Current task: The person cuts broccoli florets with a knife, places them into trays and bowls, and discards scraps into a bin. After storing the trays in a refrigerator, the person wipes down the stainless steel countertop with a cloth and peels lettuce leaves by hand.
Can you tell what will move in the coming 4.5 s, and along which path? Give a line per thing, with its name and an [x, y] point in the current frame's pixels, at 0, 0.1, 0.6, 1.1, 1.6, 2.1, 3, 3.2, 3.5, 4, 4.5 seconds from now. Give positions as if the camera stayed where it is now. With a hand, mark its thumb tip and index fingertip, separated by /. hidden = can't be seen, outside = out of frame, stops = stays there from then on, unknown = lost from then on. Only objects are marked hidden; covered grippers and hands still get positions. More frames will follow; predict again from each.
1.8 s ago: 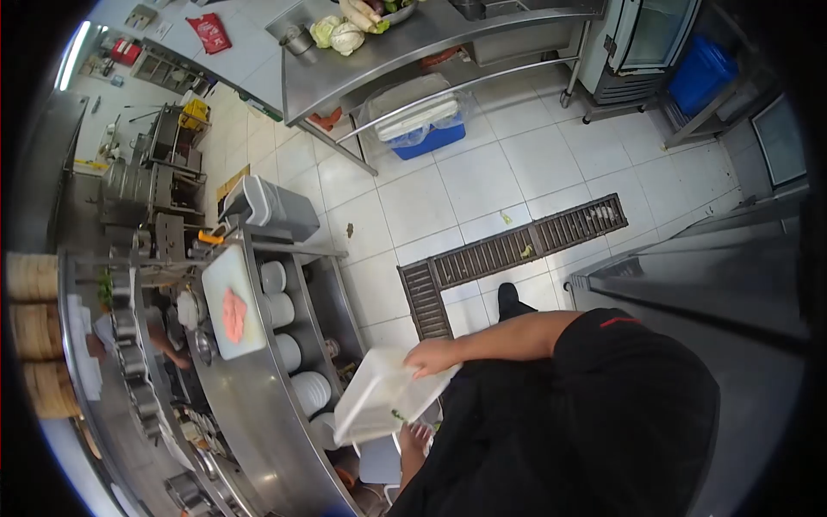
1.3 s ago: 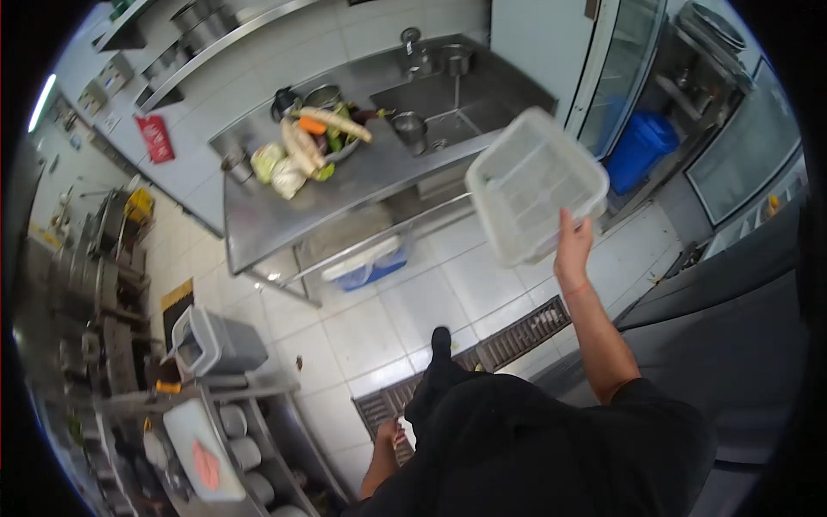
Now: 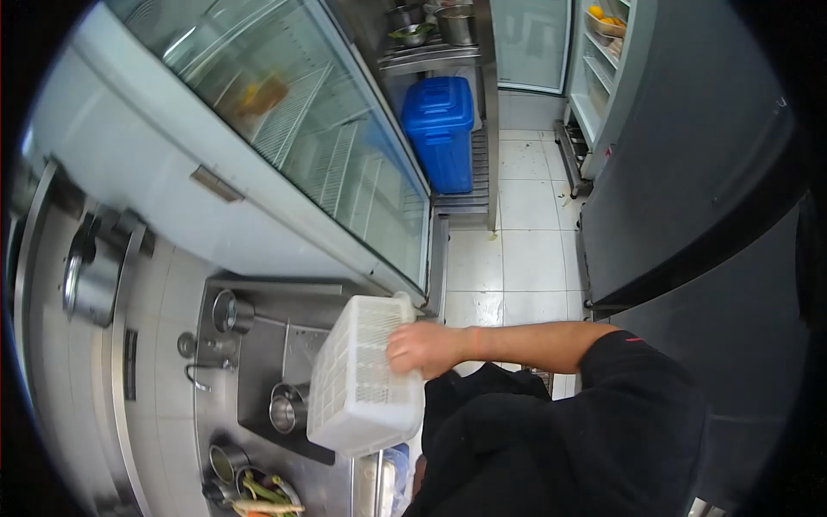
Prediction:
white perforated plastic basket: [364, 375] [389, 351] [595, 302] [593, 286] [593, 212] [562, 109] outside outside outside outside outside
left hand: [418, 437]/[420, 438] [413, 423]/[415, 425] [434, 305]/[431, 313] [468, 241]/[467, 247] [513, 192]/[507, 199] [502, 165]/[498, 172] [523, 56]/[516, 62] outside outside outside outside
right hand: [415, 369]/[412, 364] [443, 323]/[444, 311] [598, 300]/[604, 304] [575, 292]/[582, 294] [588, 209]/[590, 211] [570, 110]/[574, 110] outside outside outside outside outside

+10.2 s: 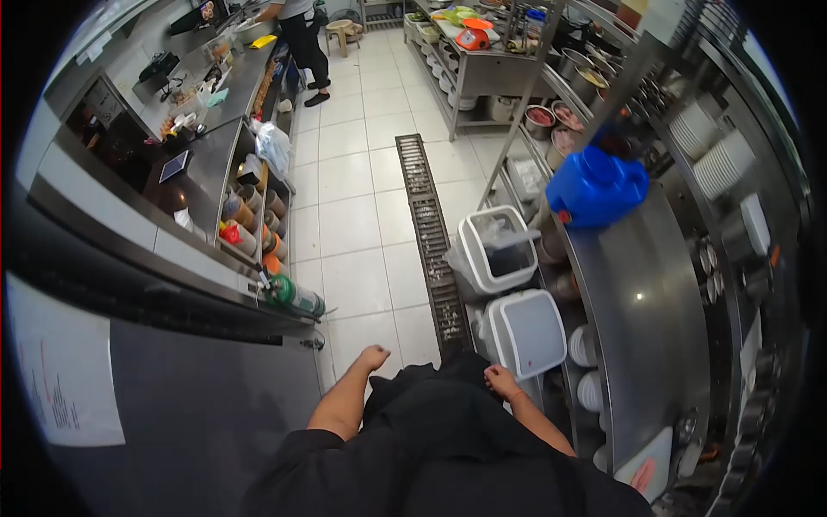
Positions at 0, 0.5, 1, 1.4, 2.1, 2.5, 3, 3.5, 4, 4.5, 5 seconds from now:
blue wiping cloth: hidden hidden [454, 11] [454, 11] [454, 11] [454, 11] outside outside [424, 3] outside outside
left hand: [389, 353]/[382, 355] [397, 260]/[390, 266] [357, 189]/[353, 199] [380, 121]/[376, 128] [383, 77]/[381, 82] [357, 56]/[355, 61] [362, 44]/[360, 47] [363, 21]/[361, 25] [347, 15]/[345, 19] [363, 6]/[361, 9] [375, 4]/[373, 6]
right hand: [484, 371]/[484, 374] [487, 217]/[487, 224] [459, 197]/[460, 206] [462, 144]/[462, 151] [410, 27]/[411, 31] [434, 0]/[438, 0] outside outside [433, 0]/outside outside outside

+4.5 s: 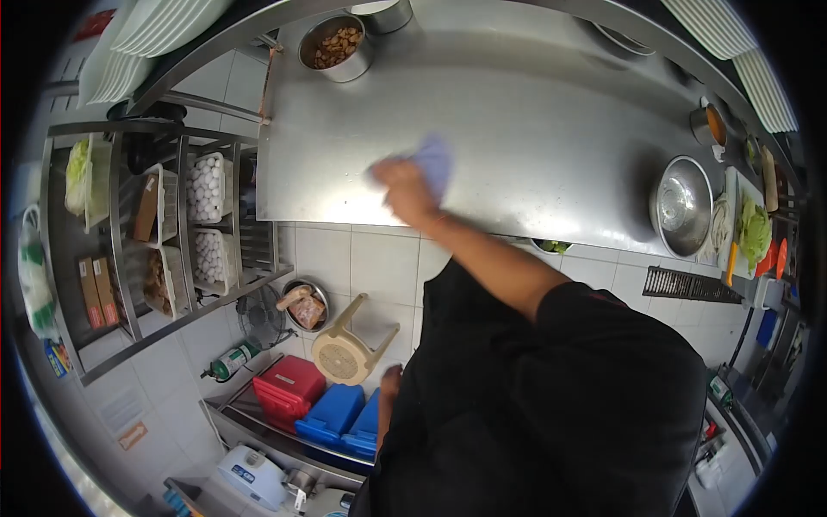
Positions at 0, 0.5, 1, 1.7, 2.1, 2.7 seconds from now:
blue wiping cloth: [424, 168] [459, 98] [279, 180] [627, 304] [582, 112] [407, 211]
left hand: [400, 364]/[399, 363] [355, 316]/[358, 318] [305, 327]/[310, 326] [308, 265]/[311, 265] [321, 285]/[322, 281] [340, 301]/[342, 297]
right hand: [398, 187]/[384, 169] [469, 88]/[468, 70] [281, 195]/[280, 188] [632, 299]/[635, 295] [576, 116]/[582, 116] [415, 234]/[418, 226]

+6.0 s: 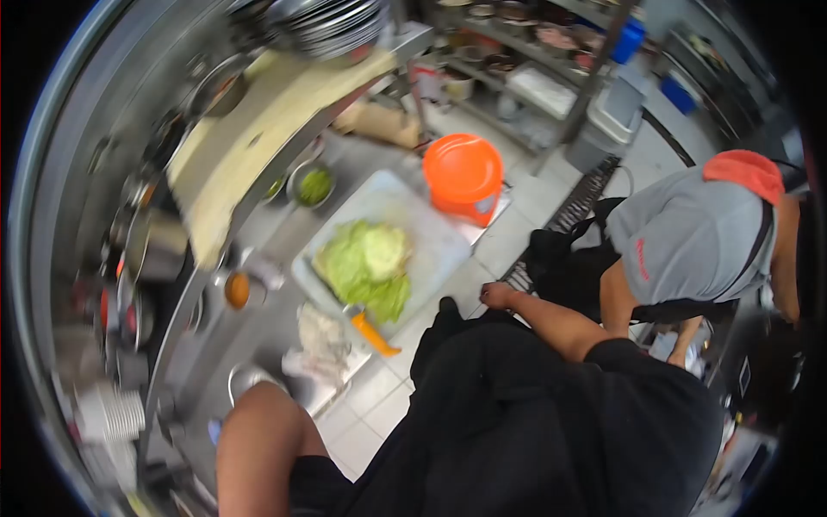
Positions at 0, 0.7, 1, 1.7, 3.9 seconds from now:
right hand: [480, 298]/[483, 295] [539, 253]/[542, 255] [571, 203]/[571, 209] unknown

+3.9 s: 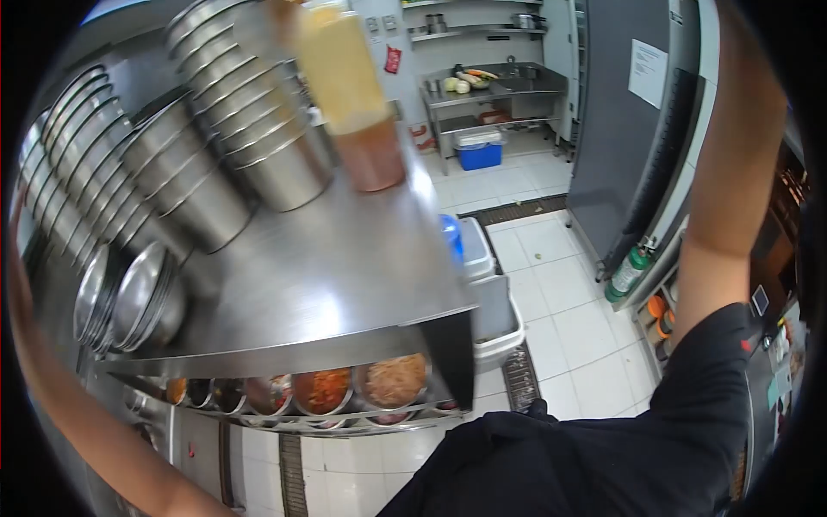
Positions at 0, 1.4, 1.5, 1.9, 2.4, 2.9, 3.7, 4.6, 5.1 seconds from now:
small stainless steel canister: hidden [645, 424] [638, 440] [593, 483] [654, 497] [642, 510] outside hidden hidden

